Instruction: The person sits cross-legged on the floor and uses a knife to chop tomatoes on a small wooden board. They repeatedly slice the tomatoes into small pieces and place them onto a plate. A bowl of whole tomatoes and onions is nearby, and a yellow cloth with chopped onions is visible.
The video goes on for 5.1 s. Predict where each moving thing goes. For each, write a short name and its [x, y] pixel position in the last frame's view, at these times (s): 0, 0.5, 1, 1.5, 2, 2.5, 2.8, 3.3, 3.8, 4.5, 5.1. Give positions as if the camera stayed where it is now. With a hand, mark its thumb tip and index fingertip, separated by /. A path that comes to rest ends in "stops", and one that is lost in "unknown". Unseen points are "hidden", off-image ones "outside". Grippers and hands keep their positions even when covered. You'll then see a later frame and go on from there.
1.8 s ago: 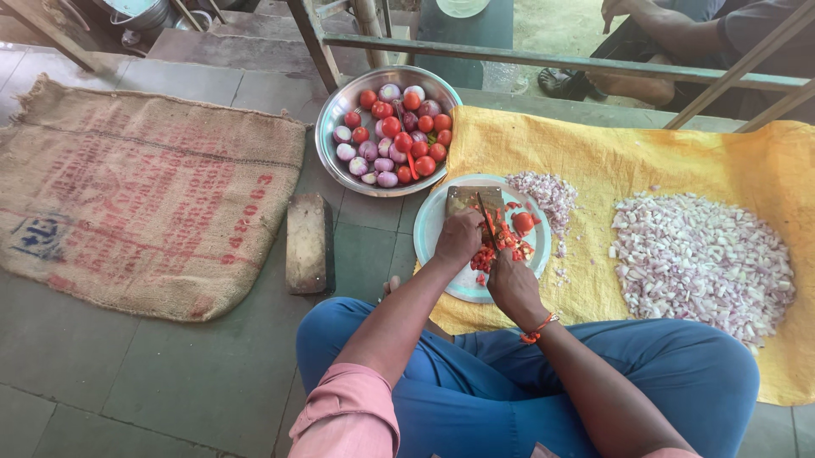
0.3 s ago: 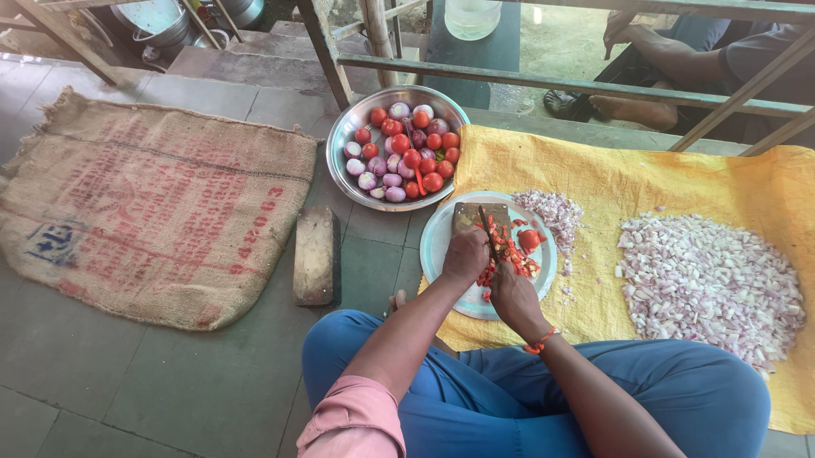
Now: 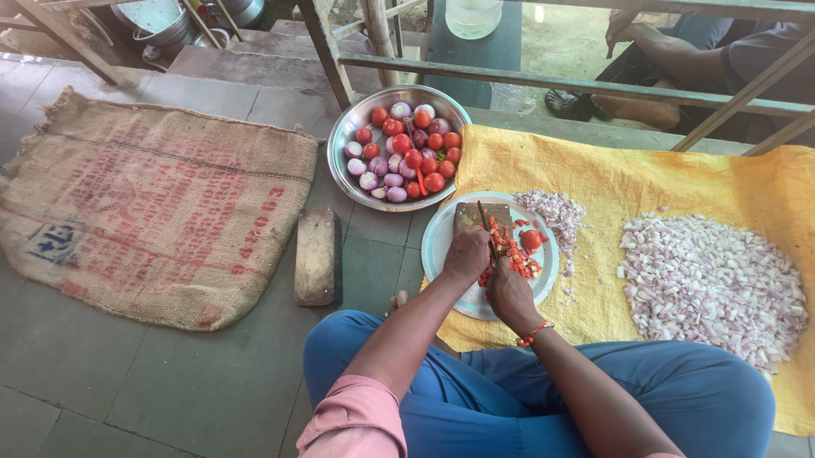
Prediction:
kitchen knife: [488, 233] [488, 239] [495, 238] [486, 237] [489, 251] [489, 245] [519, 231] [508, 230] [516, 229] [529, 224] [594, 199]
sliced tomato pieces: [493, 238] [494, 238] [491, 246] [492, 246] [492, 241] [502, 244] [507, 268] stops
red tomato half: [531, 239] [531, 239] [531, 239] [531, 239] [531, 239] [531, 239] [531, 239] [531, 239] [531, 239] [531, 239] [548, 240]
left hand: [483, 242]/[485, 243] [481, 238]/[481, 243] [480, 239]/[485, 234] [481, 239]/[482, 238] [476, 232]/[478, 225] [463, 223]/[467, 218] [466, 215]/[471, 212] [467, 216]/[476, 204] [475, 227]/[479, 207] [482, 243]/[482, 227] [531, 242]/[533, 228]
right hand: [493, 274]/[503, 271] [493, 282]/[503, 277] [500, 273]/[508, 277] [490, 275]/[496, 275] [494, 285]/[502, 283] [493, 287]/[501, 283] [512, 266]/[515, 266] [513, 268]/[522, 271] [508, 272]/[512, 280] [528, 262]/[526, 273] [582, 239]/[581, 251]

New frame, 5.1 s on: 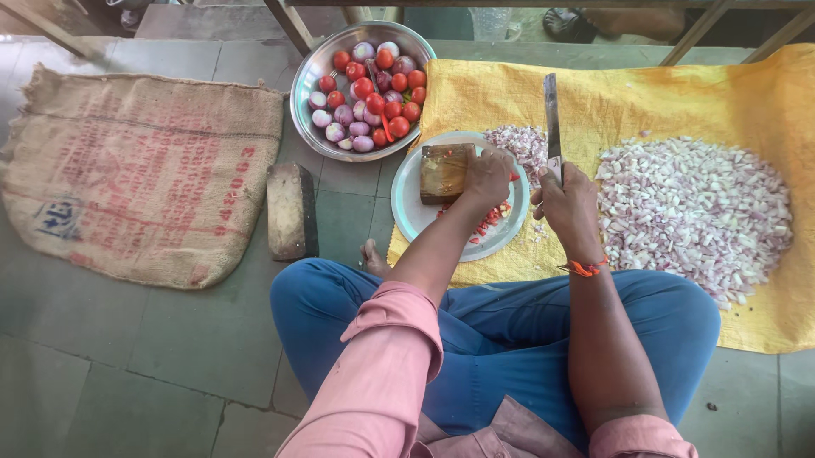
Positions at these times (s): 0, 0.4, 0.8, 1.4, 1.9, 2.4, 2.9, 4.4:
kitchen knife: [553, 127] [468, 169] [475, 174] [460, 165] [457, 164] [458, 172] [451, 169] [481, 162]
red tomato half: [511, 176] [438, 176] [437, 176] [441, 169] [439, 173] [439, 182] [435, 181] [441, 188]
left hand: [503, 180]/[505, 166] [440, 185]/[433, 166] [448, 182]/[447, 164] [453, 178]/[460, 169] [445, 176]/[450, 152] [450, 181]/[458, 174] [446, 179]/[443, 158] [446, 193]/[463, 176]
right hand: [541, 172]/[541, 184] [475, 205]/[483, 207] [482, 211]/[491, 209] [462, 210]/[473, 208] [459, 203]/[470, 205] [457, 214]/[467, 212] [456, 208]/[468, 210] [481, 194]/[488, 208]

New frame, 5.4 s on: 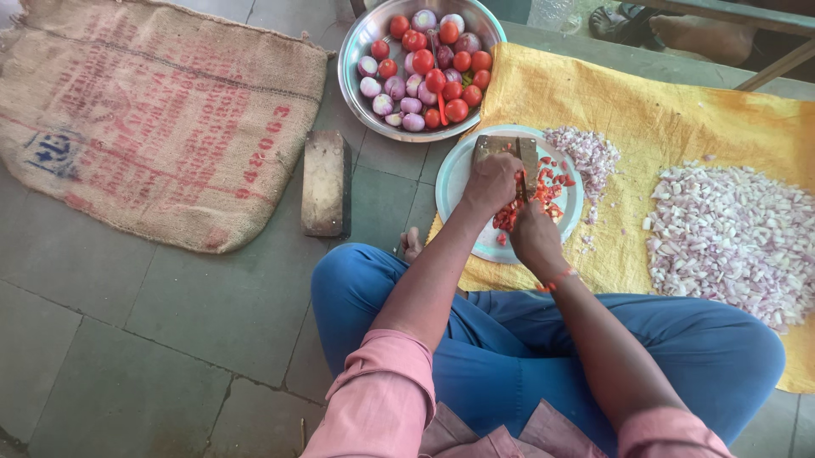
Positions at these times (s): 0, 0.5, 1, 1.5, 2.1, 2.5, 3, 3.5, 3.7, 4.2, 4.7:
right hand: [522, 215]/[532, 214] [528, 216]/[537, 220] [518, 197]/[525, 200] [523, 224]/[532, 225] [520, 195]/[526, 200] [520, 219]/[530, 220] [521, 207]/[527, 212] [516, 214]/[527, 215] [509, 203]/[518, 206] [514, 206]/[523, 208] [507, 207]/[515, 211]

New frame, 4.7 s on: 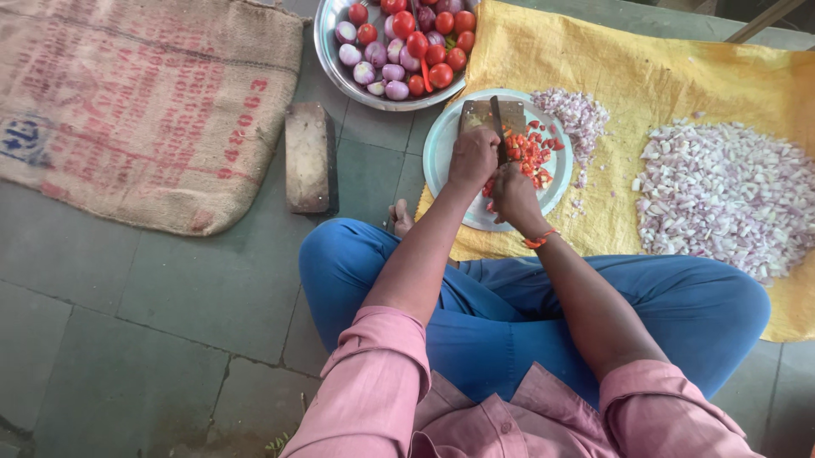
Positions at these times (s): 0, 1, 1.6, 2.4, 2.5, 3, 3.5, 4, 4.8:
kitchen knife: [499, 131] [517, 141] [515, 138] [510, 152] [485, 162] [509, 151] [515, 141] [495, 135] [505, 168]
whole red tomato: [441, 75] [438, 74] [433, 78] [456, 151] [454, 154] [471, 153] [489, 152] [500, 152] [509, 140]
left hand: [493, 141]/[495, 140] [436, 79]/[429, 57] [437, 89]/[430, 74] [460, 114]/[469, 136] [458, 110]/[471, 131] [496, 141]/[491, 130] [502, 164]/[497, 143] [488, 153]/[493, 144] [507, 141]/[497, 133]
right hand: [496, 174]/[504, 179] [513, 181]/[516, 191] [517, 173]/[523, 187] [506, 194]/[510, 206] [491, 202]/[495, 207] [506, 188]/[511, 204] [513, 178]/[515, 189] [500, 180]/[511, 183] [505, 201]/[509, 209]

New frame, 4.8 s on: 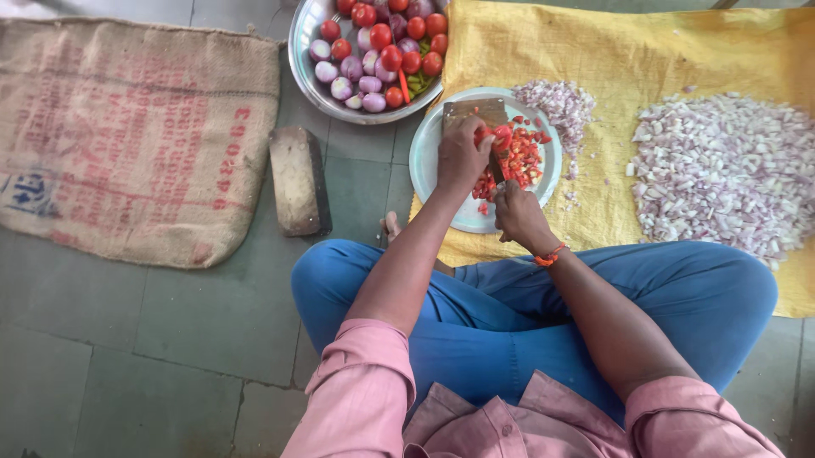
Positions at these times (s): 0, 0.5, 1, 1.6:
kitchen knife: [495, 163] [494, 135] [493, 123] [483, 131]
right hand: [498, 196]/[504, 204] [504, 181]/[516, 184] [491, 171]/[502, 166] [483, 174]/[495, 172]

